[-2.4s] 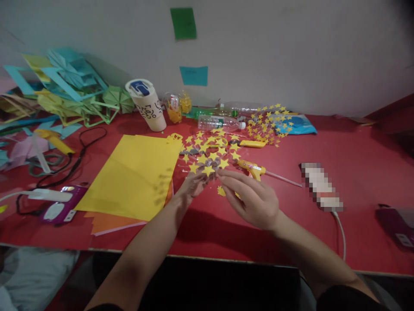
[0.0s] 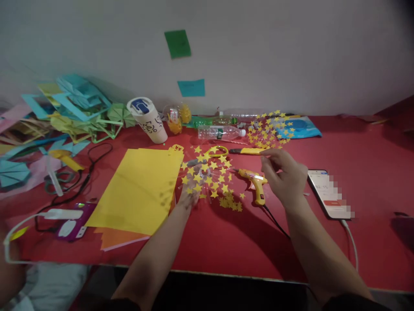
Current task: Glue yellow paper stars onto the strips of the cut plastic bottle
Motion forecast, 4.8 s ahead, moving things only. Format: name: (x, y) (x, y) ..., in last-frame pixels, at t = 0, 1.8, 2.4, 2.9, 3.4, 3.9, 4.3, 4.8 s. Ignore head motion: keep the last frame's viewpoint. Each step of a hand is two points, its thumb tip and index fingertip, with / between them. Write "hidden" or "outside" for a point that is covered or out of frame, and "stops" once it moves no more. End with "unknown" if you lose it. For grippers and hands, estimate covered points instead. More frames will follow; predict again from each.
right hand: (264, 159)/(260, 156) (237, 166)/(231, 165) (232, 165)/(229, 164) (255, 183)/(259, 187) (247, 196)/(247, 200) (241, 214)/(239, 219) (237, 216)/(238, 221) (237, 210)/(239, 215)

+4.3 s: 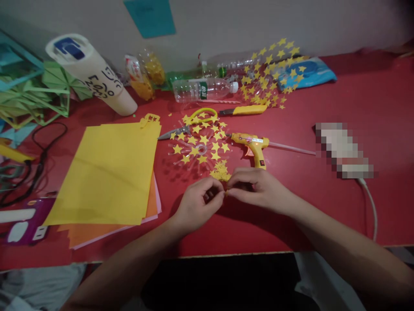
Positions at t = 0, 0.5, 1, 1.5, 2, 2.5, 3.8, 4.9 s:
yellow hot glue gun: (253, 143) (253, 143) (253, 143) (254, 144) (268, 126) (289, 132) (255, 185) (252, 185)
small yellow paper star: (226, 193) (227, 186) (224, 183) (218, 184) (219, 186) (209, 181) (197, 176) (198, 178)
left hand: (222, 192)/(221, 197) (225, 191)/(223, 192) (222, 188)/(221, 189) (219, 186)/(216, 191) (217, 189)/(214, 193) (205, 183)/(204, 187) (196, 179)/(196, 182) (197, 180)/(196, 185)
right hand: (228, 191)/(231, 196) (229, 183)/(231, 190) (227, 182)/(229, 190) (249, 153)/(260, 161) (264, 142)/(277, 138) (270, 159)/(268, 153) (242, 196)/(238, 194) (239, 194)/(231, 189)

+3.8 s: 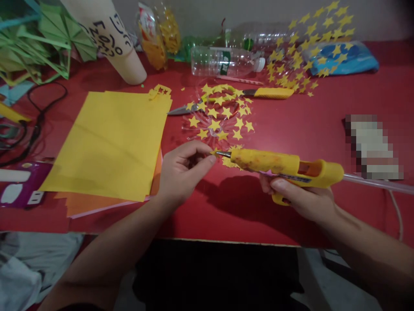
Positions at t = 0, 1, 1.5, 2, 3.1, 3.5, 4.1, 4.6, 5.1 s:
yellow hot glue gun: (285, 168) (283, 168) (282, 167) (282, 167) (277, 137) (264, 145) (262, 141) stops
small yellow paper star: (215, 153) (215, 154) (215, 154) (215, 153) (229, 173) (229, 173) (229, 167) (216, 159) (218, 163)
left hand: (213, 156)/(212, 159) (214, 157)/(212, 163) (214, 157)/(211, 161) (214, 156)/(212, 161) (228, 175)/(222, 174) (228, 178)/(222, 174) (225, 169)/(220, 174) (197, 159)/(201, 149) (202, 151)/(203, 149)
right hand: (267, 179)/(257, 179) (263, 176)/(250, 172) unknown

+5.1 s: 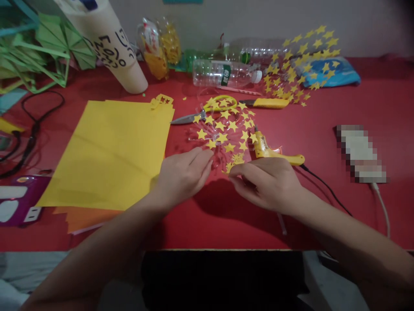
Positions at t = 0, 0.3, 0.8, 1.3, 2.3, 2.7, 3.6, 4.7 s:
small yellow paper star: (227, 174) (226, 173) (220, 168) (222, 167) (220, 163) (218, 165) (209, 161) (209, 161)
left hand: (210, 162)/(209, 159) (215, 164)/(218, 163) (214, 168)/(222, 165) (214, 170)/(223, 167) (216, 165)/(220, 164) (214, 163)/(217, 162) (201, 156)/(203, 155) (242, 186)/(238, 190)
right hand: (234, 173)/(234, 177) (233, 172)/(232, 175) (228, 171)/(230, 178) (228, 167)/(228, 174) (227, 163)/(227, 169) (229, 164)/(229, 172) (271, 147)/(267, 149) (244, 166)/(243, 166)

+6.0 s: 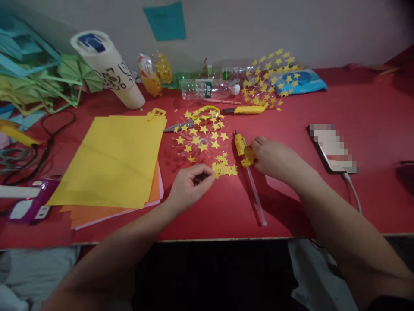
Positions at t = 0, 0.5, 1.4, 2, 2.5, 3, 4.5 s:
yellow hot glue gun: (243, 149) (262, 167) (252, 172) hidden hidden hidden (243, 149)
small yellow paper star: (215, 175) (198, 161) (198, 162) (200, 162) (200, 162) (200, 162) (215, 174)
left hand: (213, 178)/(213, 184) (195, 163)/(195, 168) (196, 165)/(198, 170) (196, 165)/(198, 171) (196, 165)/(198, 171) (196, 164)/(198, 172) (212, 176)/(212, 181)
right hand: (259, 158)/(255, 154) (246, 184)/(252, 181) (236, 183)/(245, 188) unknown

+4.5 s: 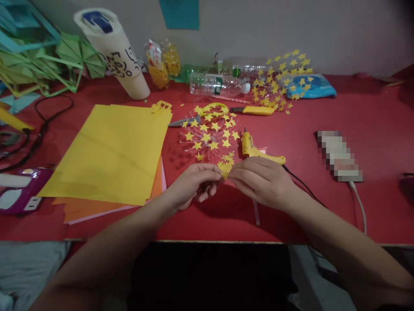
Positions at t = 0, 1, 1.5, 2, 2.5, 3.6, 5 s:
small yellow paper star: (225, 174) (211, 165) (212, 161) (213, 159) (211, 159) (211, 159) (202, 158)
left hand: (222, 175)/(221, 181) (206, 158)/(208, 157) (204, 161)/(209, 156) (200, 160)/(210, 156) (203, 162)/(209, 156) (205, 156)/(208, 157) (156, 124)/(163, 144)
right hand: (233, 176)/(230, 182) (216, 162)/(219, 170) (215, 161)/(217, 167) (217, 160)/(217, 169) (216, 157)/(218, 167) (216, 157)/(217, 165) (252, 124)/(246, 121)

